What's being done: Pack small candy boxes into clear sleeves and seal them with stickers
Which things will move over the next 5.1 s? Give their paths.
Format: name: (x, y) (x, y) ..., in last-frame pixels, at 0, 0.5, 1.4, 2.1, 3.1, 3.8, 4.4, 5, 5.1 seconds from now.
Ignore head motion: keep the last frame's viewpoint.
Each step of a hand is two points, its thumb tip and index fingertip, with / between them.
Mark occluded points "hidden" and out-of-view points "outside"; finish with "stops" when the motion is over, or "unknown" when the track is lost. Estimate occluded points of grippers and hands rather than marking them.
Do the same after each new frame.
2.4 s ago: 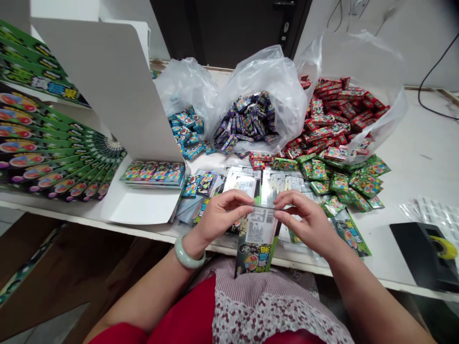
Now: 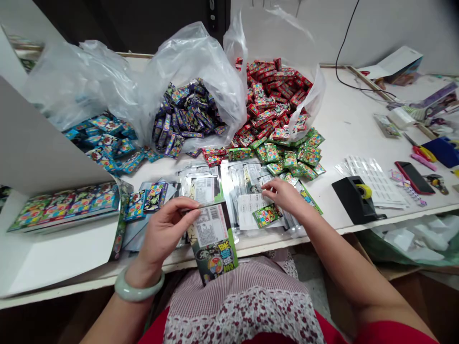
green and black printed candy sleeve: (213, 242) (212, 243) (204, 249) (181, 223) (176, 223) (179, 224) (199, 209) (200, 216) (197, 215)
green candy packet: (240, 153) (240, 153) (240, 153) (237, 154) (206, 189) (213, 188) (230, 185) (225, 208) (222, 205)
left hand: (198, 212)/(195, 210) (199, 211)/(200, 209) (205, 212)/(201, 212) (138, 198)/(135, 193) (200, 198)/(195, 195) (205, 198)/(199, 192) (194, 230)/(191, 191) (197, 241)/(195, 200) (195, 237)/(191, 198)
right hand: (264, 191)/(263, 192) (263, 186)/(267, 190) (202, 206)/(209, 206) (228, 170)/(226, 171) (211, 200)/(212, 166) (215, 205)/(210, 179) (235, 202)/(224, 178) (236, 220)/(210, 193) (229, 222)/(209, 190)

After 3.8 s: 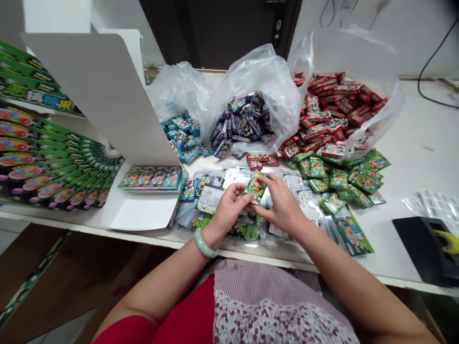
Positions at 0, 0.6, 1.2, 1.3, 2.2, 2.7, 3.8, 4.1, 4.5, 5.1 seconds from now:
green and black printed candy sleeve: (226, 210) (242, 202) (242, 209) (240, 207) (239, 206) (236, 209) (225, 198) (238, 199) (238, 203) (222, 199)
green candy packet: (255, 187) (272, 188) (264, 208) (262, 205) hidden hidden hidden hidden hidden hidden
red candy packet: (260, 161) (260, 161) (260, 161) (260, 161) (260, 161) (260, 161) (259, 157) (269, 176) (263, 199) hidden
left hand: (251, 194)/(245, 187) (234, 220)/(239, 185) (235, 231)/(241, 193) (234, 226)/(238, 191) (232, 223)/(236, 190) (232, 225)/(235, 192) (223, 215)/(219, 181) (236, 220)/(233, 183) (235, 223)/(232, 187) (226, 220)/(218, 183)
right hand: (257, 203)/(258, 178) (277, 205)/(273, 180) (275, 222)/(257, 190) (268, 222)/(257, 188) (260, 195)/(258, 180) (261, 190)/(262, 176) (263, 160)/(265, 162) (272, 179)/(274, 152) (265, 196)/(258, 178) (245, 172)/(240, 172)

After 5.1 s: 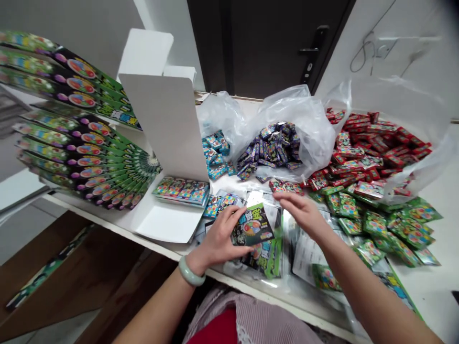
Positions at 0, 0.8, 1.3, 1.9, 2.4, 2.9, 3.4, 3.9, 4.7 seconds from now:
green and black printed candy sleeve: (251, 226) (247, 219) (258, 227) (258, 234) (252, 226) (232, 226) (238, 224) (243, 224) (263, 234)
purple candy packet: hidden (284, 188) (285, 221) (285, 233) hidden hidden hidden hidden hidden
blue candy packet: hidden hidden hidden hidden hidden (214, 172) (268, 190) (277, 211) (289, 232)
left hand: (253, 249)/(250, 208) (248, 237)/(242, 201) (255, 248)/(252, 208) (253, 255)/(257, 214) (254, 252)/(248, 207) (234, 258)/(224, 207) (241, 246)/(233, 207) (246, 244)/(240, 208) (260, 260)/(259, 217)
right hand: (277, 201)/(270, 199) (291, 191)/(291, 176) (293, 220)/(289, 204) (291, 231)/(276, 218) (284, 197)/(275, 196) (218, 172)/(214, 173) (271, 192)/(276, 193) (287, 226)/(269, 199) (285, 254)/(279, 209)

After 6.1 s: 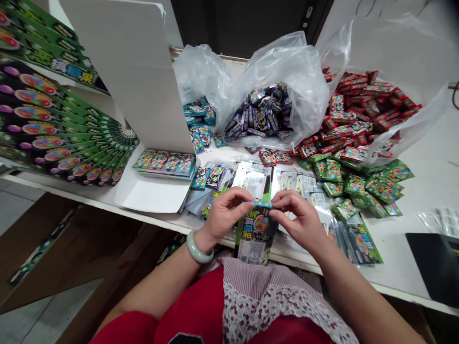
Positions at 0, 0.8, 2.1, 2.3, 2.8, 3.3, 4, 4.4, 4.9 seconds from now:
green and black printed candy sleeve: (256, 234) (249, 235) (266, 225) (266, 227) (257, 229) (254, 233) (159, 161) stops
left hand: (255, 204)/(252, 204) (247, 212)/(251, 208) (252, 198)/(252, 197) (256, 202)/(255, 200) (259, 202)/(256, 202) (256, 225)/(256, 210) (171, 176)/(175, 159) (249, 217)/(243, 192) (233, 194)/(238, 186)
right hand: (271, 212)/(275, 210) (270, 215)/(265, 209) (314, 204)/(316, 208) (307, 202)/(307, 205) (263, 198)/(267, 201) (259, 202)/(260, 204) (262, 189)/(258, 182) (248, 199)/(251, 179) (264, 189)/(265, 190)

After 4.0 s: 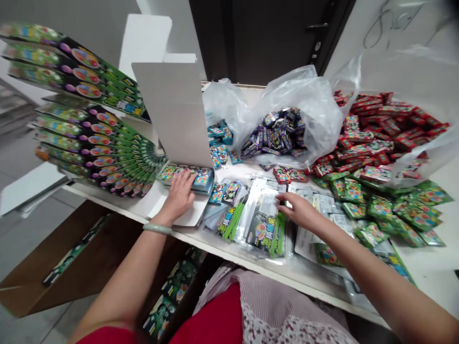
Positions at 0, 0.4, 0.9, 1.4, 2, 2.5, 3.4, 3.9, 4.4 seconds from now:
green and black printed candy sleeve: (263, 218) (262, 216) (267, 221) (275, 215) (263, 214) (272, 206) (269, 206) (275, 230) (287, 250)
left hand: (194, 190)/(198, 175) (265, 234)/(259, 208) (251, 210)/(255, 202) (262, 210)/(269, 201) (255, 202)/(260, 196) (264, 207)/(262, 199) (258, 206)/(256, 201) (266, 209)/(261, 190) (276, 233)/(276, 201)
right hand: (278, 206)/(274, 199) (264, 215)/(266, 195) (281, 206)/(282, 208) (287, 204)/(280, 207) (283, 194)/(278, 190) (284, 204)/(285, 204) (275, 222)/(283, 224) (284, 257)/(285, 256) (306, 229)/(313, 214)

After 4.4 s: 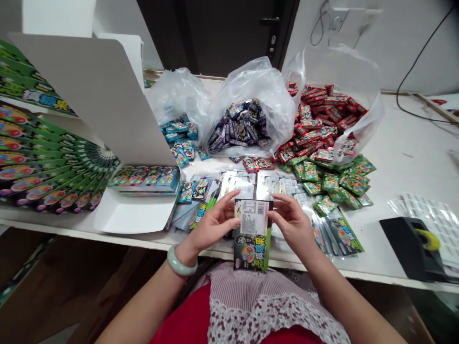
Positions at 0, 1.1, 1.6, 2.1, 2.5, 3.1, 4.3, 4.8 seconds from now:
left hand: (241, 221)/(240, 191) (248, 208)/(245, 207) (247, 208)/(243, 209) (244, 208)/(248, 213) (241, 218)/(244, 215) (237, 212)/(237, 208) (243, 210)/(243, 210) (246, 210)/(243, 209)
right hand: (268, 212)/(274, 197) (258, 209)/(259, 207) (259, 209)/(259, 211) (265, 210)/(263, 215) (264, 217)/(262, 215) (263, 214)/(260, 210) (249, 203)/(252, 206) (247, 204)/(250, 203)

